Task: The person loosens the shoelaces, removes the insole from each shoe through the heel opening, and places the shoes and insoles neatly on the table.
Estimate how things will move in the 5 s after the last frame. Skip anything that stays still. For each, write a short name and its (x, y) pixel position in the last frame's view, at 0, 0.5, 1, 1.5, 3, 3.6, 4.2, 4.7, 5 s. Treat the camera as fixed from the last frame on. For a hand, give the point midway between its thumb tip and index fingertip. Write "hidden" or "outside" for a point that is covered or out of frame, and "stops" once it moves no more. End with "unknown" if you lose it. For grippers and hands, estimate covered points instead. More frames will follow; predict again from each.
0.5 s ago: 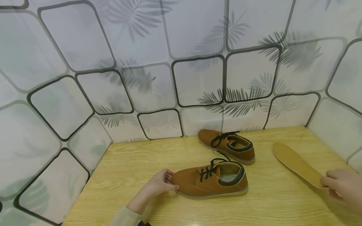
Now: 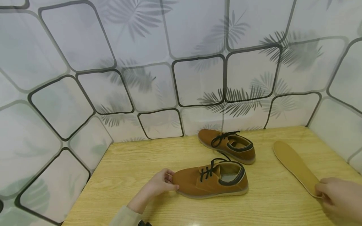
brown shoe with black laces: (210, 181) (210, 181) (210, 181) (210, 181) (210, 181) (210, 181) (211, 181) (209, 180) (204, 177)
left hand: (177, 181) (177, 182) (177, 181) (177, 182) (177, 181) (177, 182) (177, 181) (175, 176) (171, 166)

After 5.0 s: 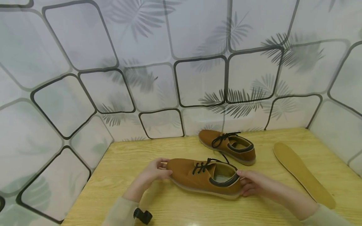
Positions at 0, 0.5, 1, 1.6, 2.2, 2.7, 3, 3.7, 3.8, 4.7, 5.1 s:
brown shoe with black laces: (204, 178) (193, 173) (184, 169) (167, 165) (158, 163) (156, 161) (154, 161) (154, 159) stops
left hand: (172, 166) (165, 156) (159, 147) (151, 142) (146, 144) (145, 149) (144, 151) (142, 154) (142, 154) (142, 151) (144, 143)
right hand: (235, 177) (222, 179) (204, 182) (182, 178) (167, 172) (160, 170) (156, 171) (154, 173) (154, 174) (163, 166) (170, 158)

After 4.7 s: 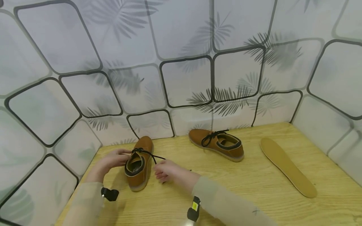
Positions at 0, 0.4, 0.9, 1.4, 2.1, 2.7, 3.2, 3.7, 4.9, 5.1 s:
left hand: (131, 154) (133, 146) (138, 139) (150, 139) (163, 140) (172, 143) (179, 143) (182, 144) (187, 139) (189, 138)
right hand: (154, 168) (160, 160) (171, 148) (185, 141) (203, 136) (214, 130) (227, 127) (238, 130) unknown

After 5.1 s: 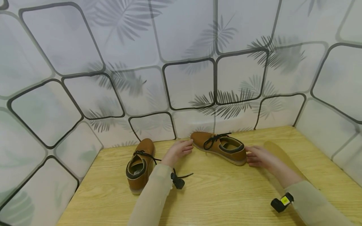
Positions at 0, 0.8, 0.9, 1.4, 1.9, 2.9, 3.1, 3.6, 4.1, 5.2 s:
brown shoe with black laces: (219, 148) (219, 147) (219, 147) (218, 148) (216, 150) (211, 156) (211, 159) (208, 170) (205, 182) (203, 190)
left hand: (191, 141) (191, 139) (190, 139) (190, 141) (188, 144) (180, 155) (178, 159) (175, 173) (170, 187) (169, 195)
right hand: (246, 149) (244, 146) (244, 145) (245, 144) (245, 143) (243, 147) (242, 151) (239, 158) (236, 168) (234, 174)

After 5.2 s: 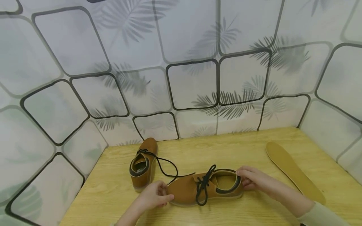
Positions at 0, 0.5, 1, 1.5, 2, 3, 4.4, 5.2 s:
right hand: (236, 174) (236, 172) (233, 169) (224, 169) (216, 171) (207, 175) (211, 173) (208, 176)

